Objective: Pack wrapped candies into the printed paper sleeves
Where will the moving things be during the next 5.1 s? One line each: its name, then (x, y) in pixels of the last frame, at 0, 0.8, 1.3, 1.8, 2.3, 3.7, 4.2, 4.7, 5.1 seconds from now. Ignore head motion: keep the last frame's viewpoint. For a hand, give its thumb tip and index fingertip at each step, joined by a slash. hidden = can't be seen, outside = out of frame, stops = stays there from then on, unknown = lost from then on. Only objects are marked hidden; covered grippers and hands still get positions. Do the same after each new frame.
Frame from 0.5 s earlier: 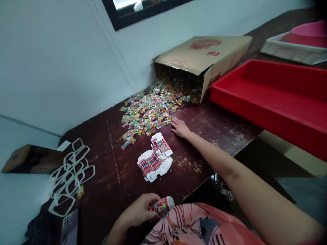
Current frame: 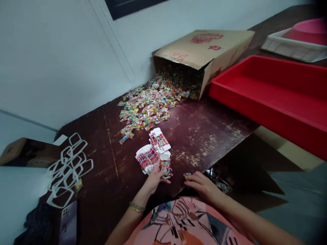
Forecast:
printed paper sleeve: (165, 167) (170, 175) (167, 178) (178, 181) hidden hidden hidden hidden hidden
printed paper sleeve: (161, 140) (161, 140) (161, 140) (161, 140) (159, 140) hidden hidden (180, 201) (181, 192)
left hand: (169, 170)/(167, 161) (167, 166)/(174, 167) (168, 170)/(173, 170) (173, 178)/(179, 166) (163, 169)/(168, 165) unknown
right hand: (190, 191)/(183, 184) (177, 170)/(176, 169) (172, 174)/(165, 171) (184, 173)/(177, 170) (163, 143)/(159, 139) unknown

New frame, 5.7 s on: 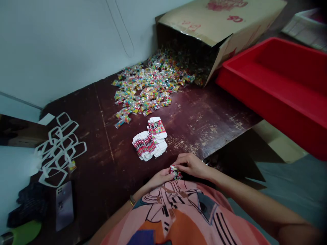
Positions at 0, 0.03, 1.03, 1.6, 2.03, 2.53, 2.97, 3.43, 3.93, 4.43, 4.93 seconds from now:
printed paper sleeve: (176, 173) (176, 173) (162, 155) (167, 162) (168, 164) (167, 164) (171, 168) hidden hidden hidden hidden
printed paper sleeve: (158, 128) (158, 128) (158, 128) (158, 128) (158, 128) (158, 128) (158, 128) (157, 129) (156, 149) (165, 168) (175, 169)
wrapped candy: hidden hidden (177, 145) (168, 154) hidden hidden hidden hidden hidden hidden hidden
left hand: (176, 174)/(181, 171) (175, 174)/(180, 170) (163, 160)/(163, 149) (170, 167)/(170, 154) (166, 158)/(171, 155) (166, 158)/(172, 155) (171, 164)/(174, 156) (161, 155)/(165, 152) (153, 151)/(159, 148) (173, 171)/(171, 167) (184, 178)/(182, 175)
right hand: (176, 166)/(172, 167) (176, 167)/(172, 168) (181, 142)/(178, 142) (171, 152)/(172, 154) (173, 153)/(168, 151) (171, 160)/(163, 158) (175, 160)/(168, 156) (164, 134)/(159, 128) (160, 151)/(157, 148) (167, 166)/(170, 165) (178, 170)/(182, 170)

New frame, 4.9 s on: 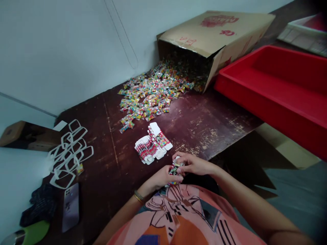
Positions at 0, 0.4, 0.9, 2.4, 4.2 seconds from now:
printed paper sleeve: (175, 171) (172, 169) (176, 176) (174, 179) (153, 161)
left hand: (184, 180)/(182, 177) (176, 164)/(176, 168) (176, 171)/(180, 174) (172, 175)/(179, 172) (156, 167)/(157, 160)
right hand: (177, 172)/(181, 173) (176, 166)/(177, 166) (178, 167)/(178, 166) (174, 171)/(173, 172) (170, 113)/(169, 107)

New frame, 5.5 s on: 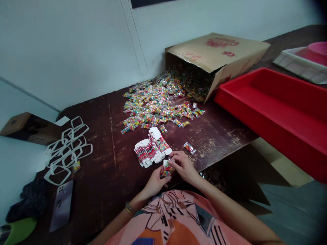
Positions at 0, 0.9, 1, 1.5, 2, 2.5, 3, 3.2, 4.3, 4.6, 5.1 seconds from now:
printed paper sleeve: (166, 171) (165, 171) (166, 172) (164, 172) (183, 172) hidden hidden hidden hidden hidden hidden
printed paper sleeve: (162, 144) (162, 144) (162, 144) (162, 144) (162, 144) (161, 143) (162, 172) (163, 168) (174, 181) (169, 182) (168, 180)
left hand: (172, 177)/(171, 168) (165, 168)/(169, 170) (166, 170)/(170, 170) (165, 166)/(171, 165) (170, 172)/(174, 164) (154, 163)/(159, 160) (171, 168)/(169, 164) (172, 172)/(170, 166) unknown
right hand: (170, 161)/(172, 164) (168, 170)/(164, 163) (167, 172)/(163, 167) (166, 164)/(162, 165) (186, 164)/(180, 164) (168, 150)/(165, 152) (165, 165)/(163, 162) (166, 167)/(168, 167) (175, 174)/(171, 171) (173, 177)/(168, 170) (167, 170)/(166, 176)

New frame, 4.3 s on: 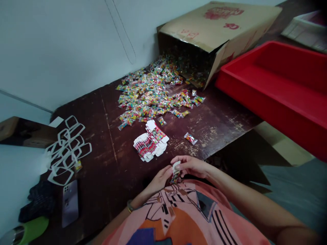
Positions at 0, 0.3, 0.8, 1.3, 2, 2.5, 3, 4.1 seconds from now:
printed paper sleeve: (175, 174) (171, 175) (170, 173) (167, 173) (156, 172) (175, 165) (170, 163) (169, 170)
wrapped candy: (191, 138) (191, 138) (191, 138) (191, 138) (186, 147) (179, 149) hidden hidden
right hand: (177, 168)/(172, 164) (174, 170)/(169, 164) (168, 164)/(168, 169) (170, 168)/(164, 164) (188, 149)/(186, 145) (175, 151)/(179, 151) (174, 157)/(171, 156) (173, 164)/(166, 159)

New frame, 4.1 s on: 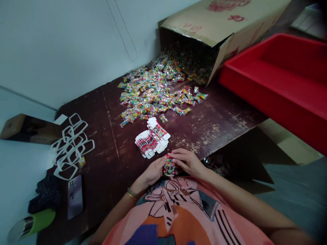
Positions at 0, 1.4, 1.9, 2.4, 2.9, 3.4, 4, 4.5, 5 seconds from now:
printed paper sleeve: (159, 131) (160, 163) (168, 168) (171, 174) (168, 175) (165, 171) (155, 159) (168, 161) (166, 166)
wrapped candy: (187, 110) (187, 110) (187, 110) (187, 110) (187, 110) (187, 110) (180, 129) (171, 152) hidden
left hand: (168, 157)/(176, 158) (169, 168)/(168, 165) unknown
right hand: (174, 160)/(167, 156) (161, 163)/(165, 163) (171, 163)/(170, 156) (173, 166)/(169, 163) (166, 164)/(165, 166) (174, 140)/(170, 138) (183, 152)/(178, 150) (173, 147)/(172, 147) (170, 160)/(167, 162)

